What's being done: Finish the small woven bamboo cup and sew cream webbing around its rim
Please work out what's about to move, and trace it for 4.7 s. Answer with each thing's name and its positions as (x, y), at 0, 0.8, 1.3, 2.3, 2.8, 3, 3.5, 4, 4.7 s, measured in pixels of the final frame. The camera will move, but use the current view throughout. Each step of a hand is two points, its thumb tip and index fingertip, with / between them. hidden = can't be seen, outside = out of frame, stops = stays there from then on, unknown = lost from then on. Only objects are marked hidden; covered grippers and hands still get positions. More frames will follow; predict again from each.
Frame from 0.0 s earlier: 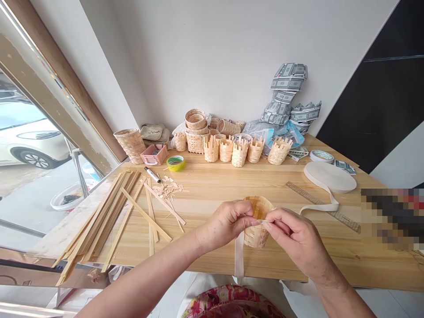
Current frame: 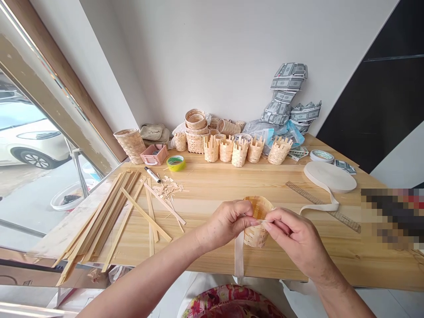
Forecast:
small woven bamboo cup: (257, 223) (261, 224) (259, 206) (261, 206) (260, 208) (267, 219) (269, 235) (266, 240) (249, 204)
cream webbing strip: (239, 254) (243, 254) (241, 260) (242, 265) (242, 266) (241, 264) (242, 261) (242, 261) (235, 252)
left hand: (261, 222)/(248, 227) (268, 224)/(255, 225) (264, 228)/(263, 229) (267, 234)/(264, 241) (270, 237)/(265, 243) (271, 243)/(276, 247) (273, 243)/(275, 245) (274, 241)/(277, 243) (257, 212)/(258, 214)
right hand: (265, 223)/(268, 231) (266, 223)/(270, 230) (329, 235)/(310, 218) (301, 224)/(306, 241) (298, 228)/(302, 244) (295, 224)/(305, 244) (283, 229)/(284, 240) (276, 232)/(282, 246) (262, 216)/(264, 228)

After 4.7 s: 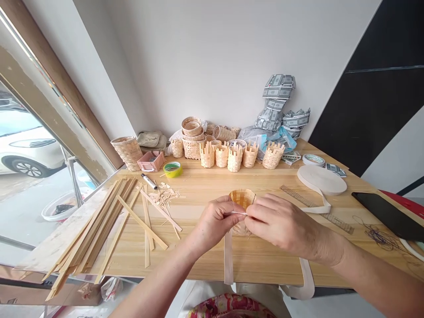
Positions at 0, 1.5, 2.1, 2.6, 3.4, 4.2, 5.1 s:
small woven bamboo cup: (242, 208) (234, 193) (244, 212) (243, 212) (199, 182) (233, 195) (238, 196)
cream webbing strip: (229, 256) (223, 249) (225, 262) (223, 263) (202, 257) (213, 255) (226, 251)
sewing needle with dark thread: hidden (296, 220) (275, 213) (259, 207) hidden hidden (245, 209)
left hand: (250, 216)/(251, 218) (235, 210)/(241, 207) (243, 228)/(253, 228) (241, 228)/(247, 228) (205, 197)/(209, 194) (226, 196)/(227, 198) (235, 202)/(235, 203)
right hand: (254, 219)/(257, 232) (300, 215)/(296, 216) (258, 215)/(267, 227) (257, 208)/(264, 220) unknown

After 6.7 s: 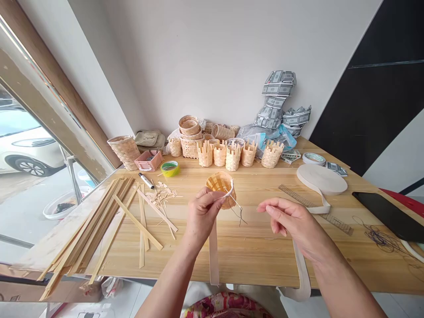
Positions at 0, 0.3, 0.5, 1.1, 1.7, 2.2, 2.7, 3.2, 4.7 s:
small woven bamboo cup: (221, 189) (230, 191) (231, 197) (232, 208) (240, 216) (246, 226) (240, 225) (238, 221) (243, 239)
cream webbing strip: (214, 254) (214, 267) (214, 273) (212, 276) (215, 276) (221, 264) (220, 260) (220, 260) (221, 271)
sewing needle with dark thread: (255, 208) (249, 205) (251, 221) (251, 221) (255, 222) (281, 200) (384, 145) (389, 148) (307, 141)
left hand: (224, 198)/(228, 199) (235, 207)/(239, 205) (237, 213)/(243, 213) (237, 224)/(245, 224) (244, 232)/(253, 236) (249, 228)/(251, 230) (243, 226)/(245, 227) (240, 223)/(243, 225) (278, 203)/(291, 191)
right hand: (267, 205)/(260, 210) (256, 202)/(252, 205) (248, 202)/(247, 213) (252, 204)/(252, 212) (258, 205)/(259, 214) (288, 181)/(287, 188) (364, 161)/(378, 158) (372, 169)/(387, 160) (307, 149)/(309, 154)

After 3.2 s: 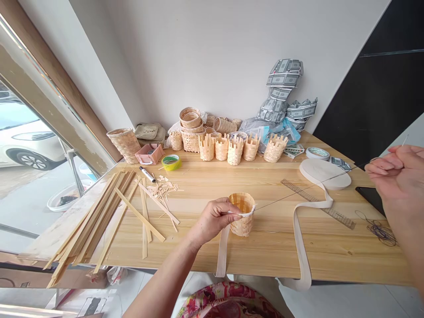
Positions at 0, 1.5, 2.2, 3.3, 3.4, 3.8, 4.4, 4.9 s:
small woven bamboo cup: (242, 215) (249, 232) stops
cream webbing strip: (223, 252) (226, 263) stops
sewing needle with dark thread: (404, 140) (322, 130) (329, 127) outside outside (404, 104) (419, 125) outside
left hand: (243, 216)/(245, 218) (285, 196)/(299, 184) (289, 176)/(291, 186) (273, 183)/(269, 193) (276, 188)/(270, 199) (265, 198)/(261, 210) (268, 212)/(262, 224) (254, 211)/(259, 201)
right hand: (383, 163)/(402, 153) (320, 139)/(322, 145) (330, 129)/(327, 139) (413, 115)/(402, 128) (411, 111)/(400, 125) (384, 121)/(381, 122) (405, 138)/(400, 143) outside/(421, 156)

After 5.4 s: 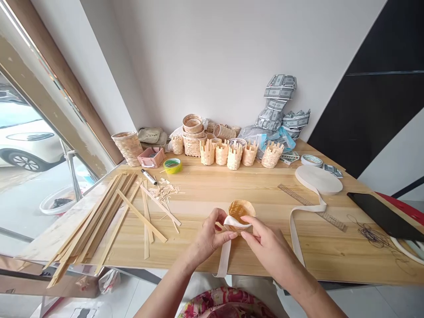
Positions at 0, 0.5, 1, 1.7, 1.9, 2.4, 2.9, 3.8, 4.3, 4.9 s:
small woven bamboo cup: (242, 217) (242, 217) (246, 217) (251, 210) (249, 211) (247, 210) (247, 212) (246, 216) (248, 217) (249, 217)
cream webbing strip: (224, 258) (216, 250) (215, 245) (223, 241) (226, 240) (225, 241) (228, 244) (227, 253) (229, 256) (230, 256)
left hand: (237, 233)/(229, 224) (235, 221)/(228, 215) (232, 218)/(232, 214) (231, 207)/(233, 212) (238, 206)/(239, 211) (249, 208)/(245, 208) (239, 210)/(243, 217) (246, 233)/(239, 236) (248, 233)/(251, 235) (250, 231)/(253, 235)
right hand: (245, 232)/(239, 224) (252, 224)/(253, 232) (255, 221)/(257, 231) (261, 220)/(265, 228) (259, 220)/(264, 227) (259, 219)/(262, 226) (255, 220)/(258, 226) (250, 234)/(252, 239) (250, 235)/(254, 241) (253, 233)/(255, 238)

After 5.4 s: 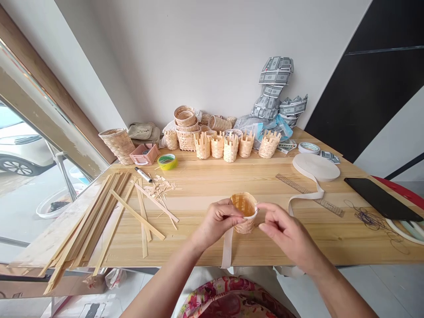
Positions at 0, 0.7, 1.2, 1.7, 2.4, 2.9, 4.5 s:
small woven bamboo cup: (244, 213) (242, 196) (243, 197) (246, 204) (253, 217) (249, 214) (231, 183)
cream webbing strip: (227, 248) (223, 258) (222, 257) (223, 255) (226, 252) (225, 253) (224, 248)
sewing needle with dark thread: hidden (272, 211) (266, 205) hidden hidden hidden (250, 199)
left hand: (248, 220)/(247, 224) (242, 220)/(245, 219) (242, 221)/(245, 223) (247, 226)/(251, 226) (248, 228)/(257, 231) (250, 228)/(257, 231) (235, 198)/(241, 196)
right hand: (263, 223)/(257, 213) (305, 211)/(279, 215) (279, 208)/(272, 219) (276, 208)/(278, 224) (261, 210)/(265, 226) (254, 214)/(267, 233) (263, 215)/(254, 212)

